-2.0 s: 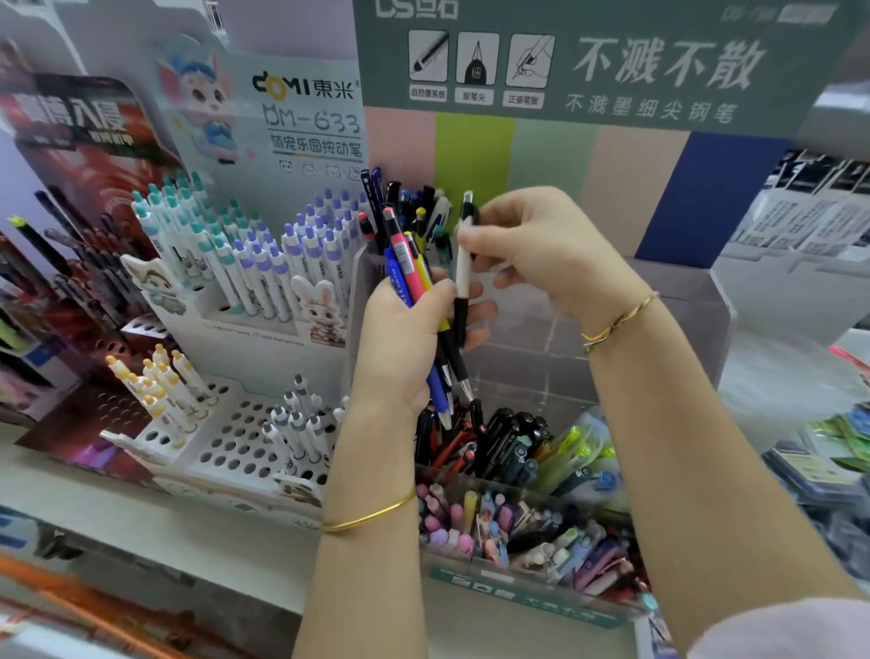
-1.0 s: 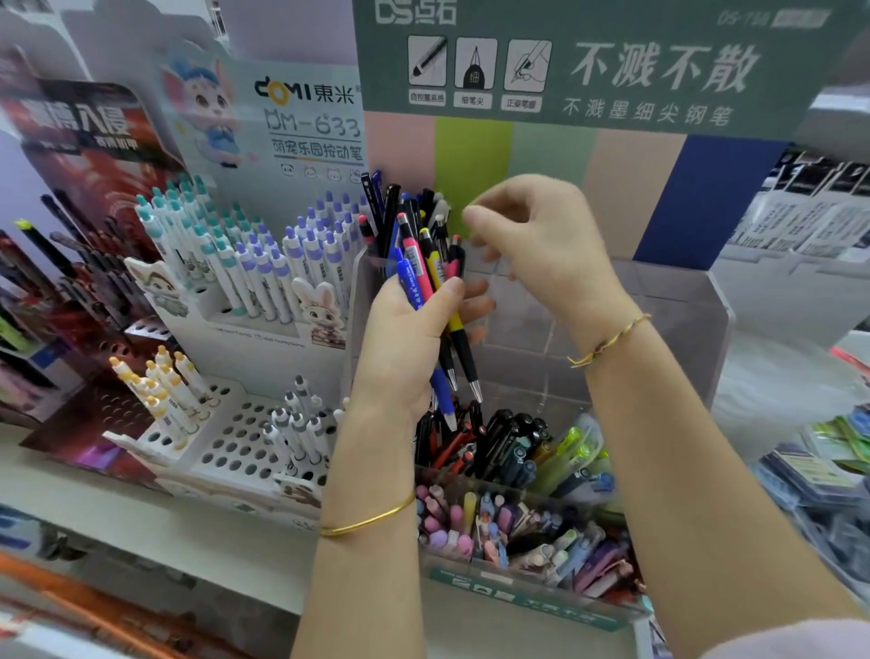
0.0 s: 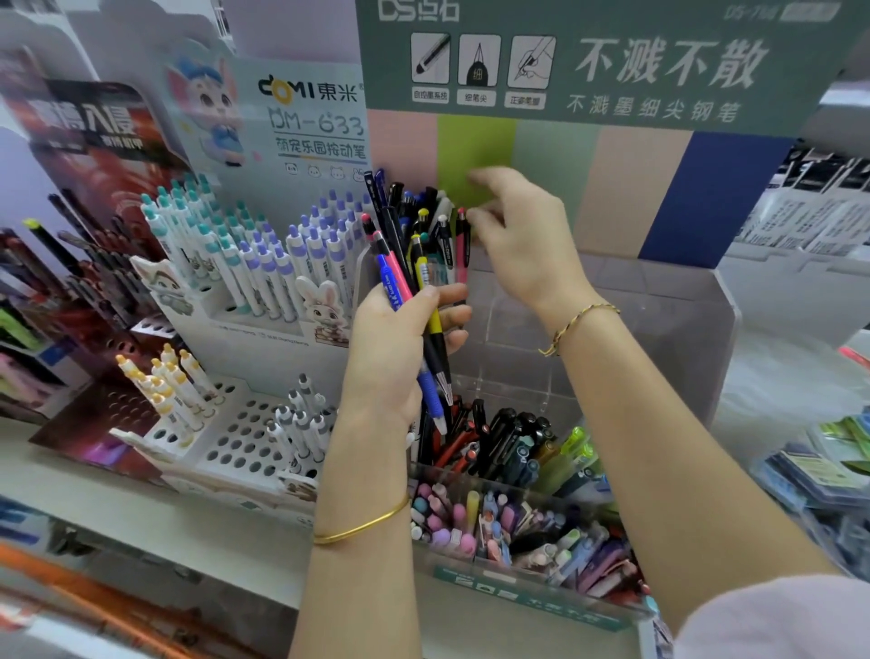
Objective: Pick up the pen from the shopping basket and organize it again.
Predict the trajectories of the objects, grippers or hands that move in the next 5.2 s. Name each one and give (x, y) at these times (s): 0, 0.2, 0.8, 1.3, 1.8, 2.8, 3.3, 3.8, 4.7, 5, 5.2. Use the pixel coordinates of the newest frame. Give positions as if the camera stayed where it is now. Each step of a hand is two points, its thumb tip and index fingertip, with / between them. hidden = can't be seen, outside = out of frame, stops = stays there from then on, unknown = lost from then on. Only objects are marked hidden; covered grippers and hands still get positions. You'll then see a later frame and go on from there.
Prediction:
yellow pen with black grip: (434, 321) (450, 307) (463, 280) (473, 243) hidden hidden hidden hidden hidden hidden hidden
slim black pen: hidden hidden (439, 303) (427, 292) (454, 279) hidden hidden hidden hidden hidden hidden
pink pen with black grip: (406, 299) (423, 288) (423, 292) (413, 296) (441, 286) (446, 286) (539, 158) (478, 265) (473, 272) stops
blue ballpoint pen: (413, 344) (424, 337) (428, 337) (417, 342) (433, 334) (431, 344) (416, 341) (440, 330) (509, 218) (481, 253) (481, 268)
left hand: (432, 284)/(440, 274) (451, 277)/(457, 262) (444, 273)/(461, 266) (433, 281)/(449, 278) (463, 276)/(481, 267) (456, 289)/(455, 290) (423, 273)/(443, 282) (440, 319)/(437, 291) (459, 294)/(451, 271) (457, 295)/(449, 276) (447, 302)/(440, 282)
right hand: (478, 206)/(468, 175) (482, 202)/(474, 207) (461, 232)/(469, 237) (479, 212)/(480, 186) (458, 214)/(460, 220) (504, 201)/(500, 213) (565, 99)/(555, 113) (476, 210)/(494, 233) (512, 167)/(520, 157) (466, 215)/(488, 223) (462, 247)/(492, 257)

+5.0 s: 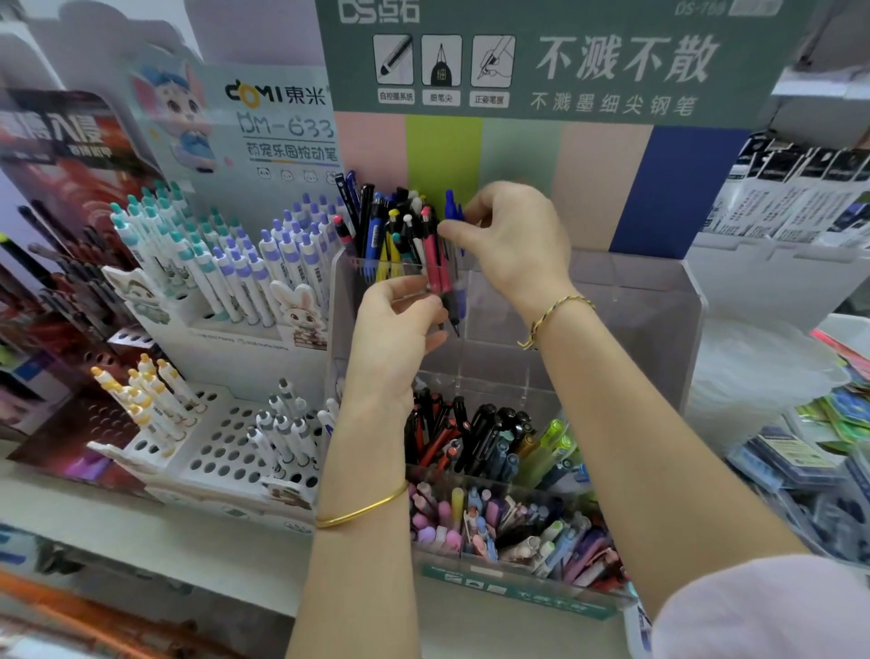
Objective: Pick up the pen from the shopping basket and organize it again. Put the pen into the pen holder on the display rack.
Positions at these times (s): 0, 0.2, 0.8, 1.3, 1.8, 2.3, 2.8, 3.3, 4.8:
blue ballpoint pen: (454, 251) (455, 266) hidden hidden hidden hidden hidden hidden (445, 274)
bunch of assorted pens: hidden hidden hidden hidden hidden outside outside outside (417, 472)
purple pen with black grip: hidden hidden hidden hidden hidden hidden hidden outside (447, 480)
left hand: (431, 294)/(424, 275) (422, 301)/(414, 282) (158, 606)/(143, 593) outside outside outside outside outside (448, 423)/(452, 441)
right hand: (437, 214)/(460, 221) (435, 246)/(466, 255) (143, 559)/(141, 545) outside outside outside outside outside (352, 335)/(397, 369)

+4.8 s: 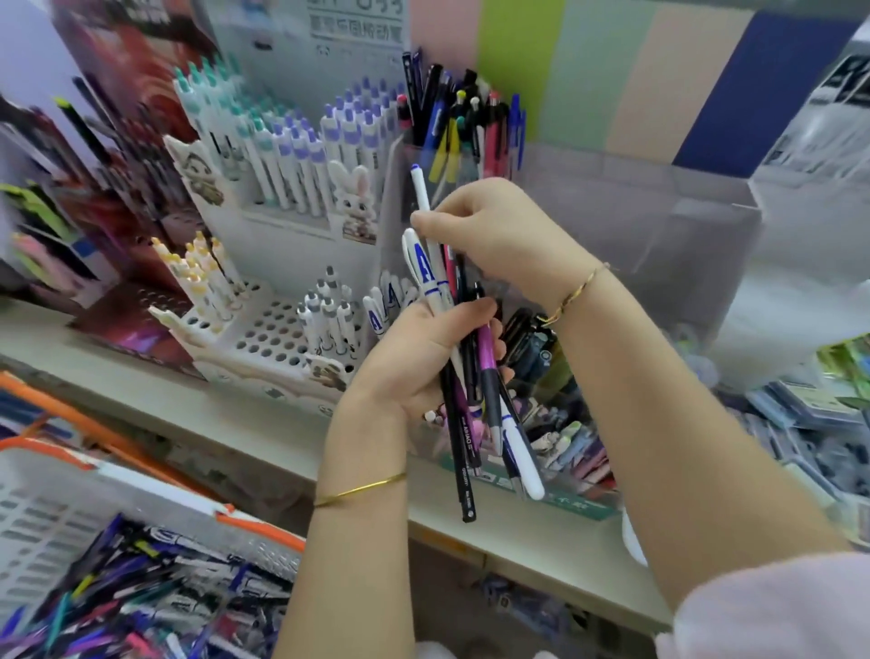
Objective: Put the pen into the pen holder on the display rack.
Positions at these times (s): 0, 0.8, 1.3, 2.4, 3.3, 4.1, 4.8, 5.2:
bunch of assorted pens: (459, 347) (404, 308) (394, 297) (391, 311) (403, 322) (408, 333) (366, 329) (359, 323)
purple pen with black grip: (487, 356) (426, 286) (421, 273) (435, 304) (479, 202) (522, 196) (451, 286) (444, 287)
black retractable pen: hidden hidden hidden hidden (431, 238) (475, 232) (434, 296) (430, 299)
left hand: (493, 306)/(496, 321) (402, 252)/(417, 272) (391, 249)/(405, 262) (393, 255)/(397, 267) (396, 259)/(417, 279) (423, 287)/(425, 291) (360, 282)/(379, 291) (344, 277)/(367, 289)
right hand: (413, 208)/(451, 249) (424, 307)/(442, 291) (437, 275)/(436, 278) (436, 323)/(388, 290) (439, 242)/(443, 216) (475, 211)/(481, 203) (420, 338)/(413, 325) (400, 337)/(401, 338)

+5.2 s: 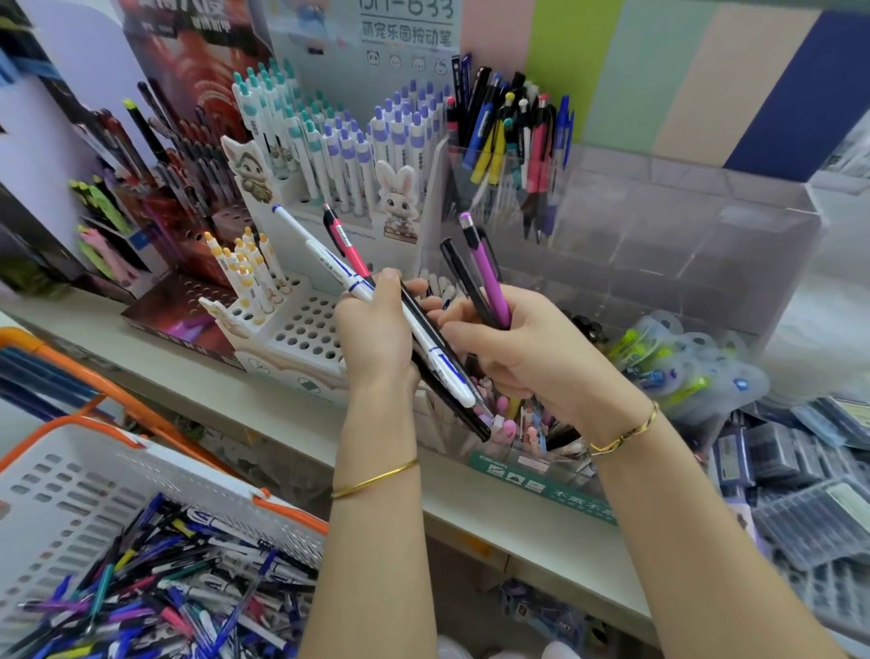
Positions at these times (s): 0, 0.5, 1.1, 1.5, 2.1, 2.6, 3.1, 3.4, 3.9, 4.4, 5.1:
bunch of assorted pens: (401, 319) (396, 318) (393, 320) (400, 326) (413, 332) (434, 335) (438, 349) (423, 355) (384, 336) (398, 361) (395, 369)
purple pen with black grip: (489, 285) (482, 292) (506, 281) (467, 306) (530, 214) (558, 191) (520, 229) hidden hidden hidden hidden
black retractable pen: (474, 296) (495, 292) (519, 287) (528, 264) (543, 227) (575, 204) (511, 240) (546, 208) (452, 319) (506, 286) (571, 236)
left hand: (388, 273)/(410, 286) (377, 267)/(398, 282) (379, 274)/(398, 286) (391, 278)/(405, 297) (411, 276)/(427, 295) (464, 286)/(479, 300) (471, 305)/(483, 316) (444, 299)/(457, 306) (384, 284)/(400, 281) (426, 309)/(444, 314) (422, 306)/(427, 310)
right hand: (444, 333)/(445, 334) (441, 326)/(439, 345) (477, 327)/(484, 322) (470, 362)/(414, 344) (465, 253)/(458, 247) (515, 226)/(525, 232) (468, 235)/(466, 255) (502, 219)/(513, 229) (402, 368)/(412, 354) (460, 320)/(473, 319) (486, 248)/(505, 235)

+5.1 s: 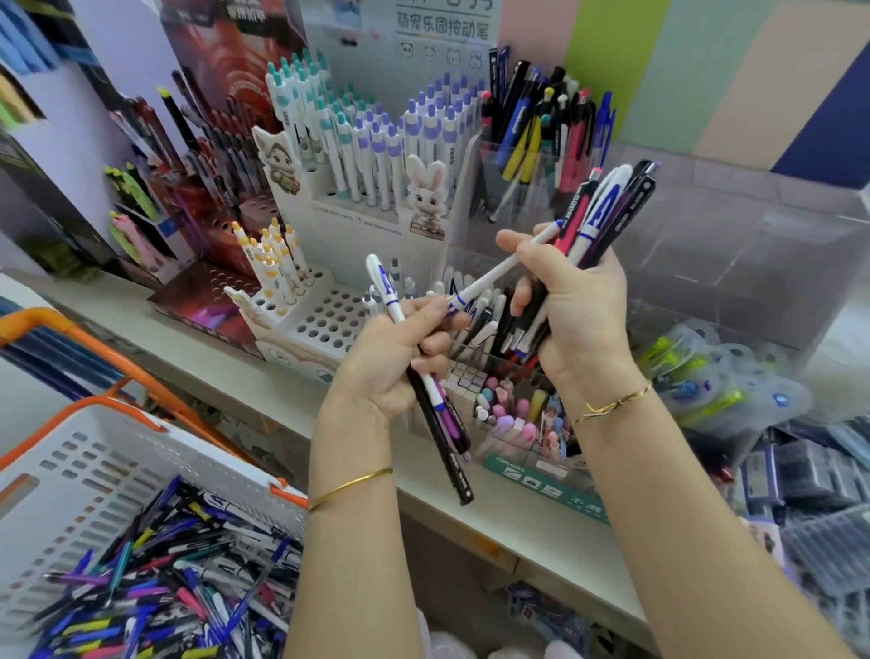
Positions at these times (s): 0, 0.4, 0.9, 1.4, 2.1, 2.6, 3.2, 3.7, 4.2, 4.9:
bunch of assorted pens: (419, 367) (374, 366) (407, 371) (478, 306) (501, 302) (552, 296) (532, 337) (515, 318) (559, 261) (596, 290)
black retractable pen: (609, 238) hidden hidden hidden hidden (589, 242) hidden hidden hidden (637, 221)
left hand: (448, 304)/(454, 309) (416, 319)/(415, 321) (447, 305)/(445, 315) (444, 325)/(458, 312) (476, 341)/(477, 331) (428, 266)/(435, 303) (349, 295)/(354, 299) (345, 292)/(354, 287) (466, 277)/(477, 272) (565, 266)/(592, 263)
right hand: (518, 248)/(540, 235) (544, 270)/(561, 270) (472, 337)/(479, 348) (430, 299)/(451, 296) (464, 273)/(463, 287) (522, 251)/(518, 262) (480, 333)/(487, 341) (462, 289)/(454, 278) (516, 232)/(510, 232) (561, 267)/(574, 265)

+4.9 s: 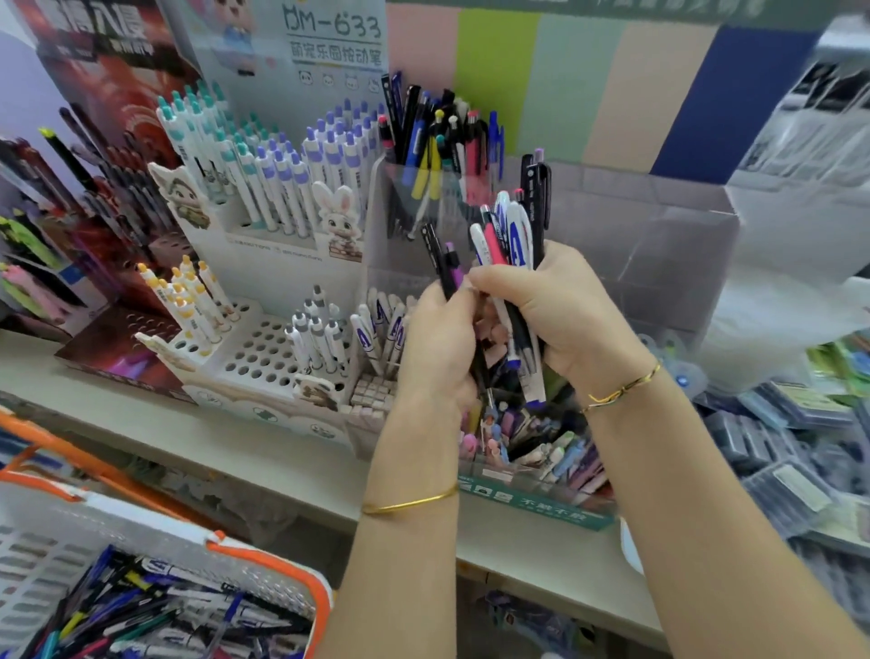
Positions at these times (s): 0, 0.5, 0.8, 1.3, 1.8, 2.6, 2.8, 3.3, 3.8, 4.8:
bunch of assorted pens: (506, 299) (520, 292) (518, 295) (517, 293) (531, 288) (443, 256) (429, 246) (444, 241) stops
purple pen with black grip: hidden hidden (527, 216) (530, 219) (532, 222) (583, 61) (555, 47) (500, 143) (500, 143) hidden
black retractable pen: (530, 231) (532, 237) hidden hidden hidden (473, 275) (461, 265) (480, 248) (500, 207) (509, 156)
left hand: (476, 278)/(500, 273) (495, 261)/(532, 254) (496, 245)/(549, 237) (514, 243)/(558, 255) (545, 231)/(553, 241) (472, 234)/(470, 234) (465, 229)/(465, 233) (483, 226)/(481, 225) (479, 227)/(470, 211) (470, 224)/(461, 208)
right hand: (469, 281)/(479, 277) (480, 252)/(489, 275) (484, 229)/(521, 228) (509, 226)/(507, 262) (545, 232)/(551, 250) (557, 70)/(580, 50) (546, 55)/(566, 21) (541, 143)/(532, 138) (498, 158)/(501, 162) (505, 134)/(523, 135)

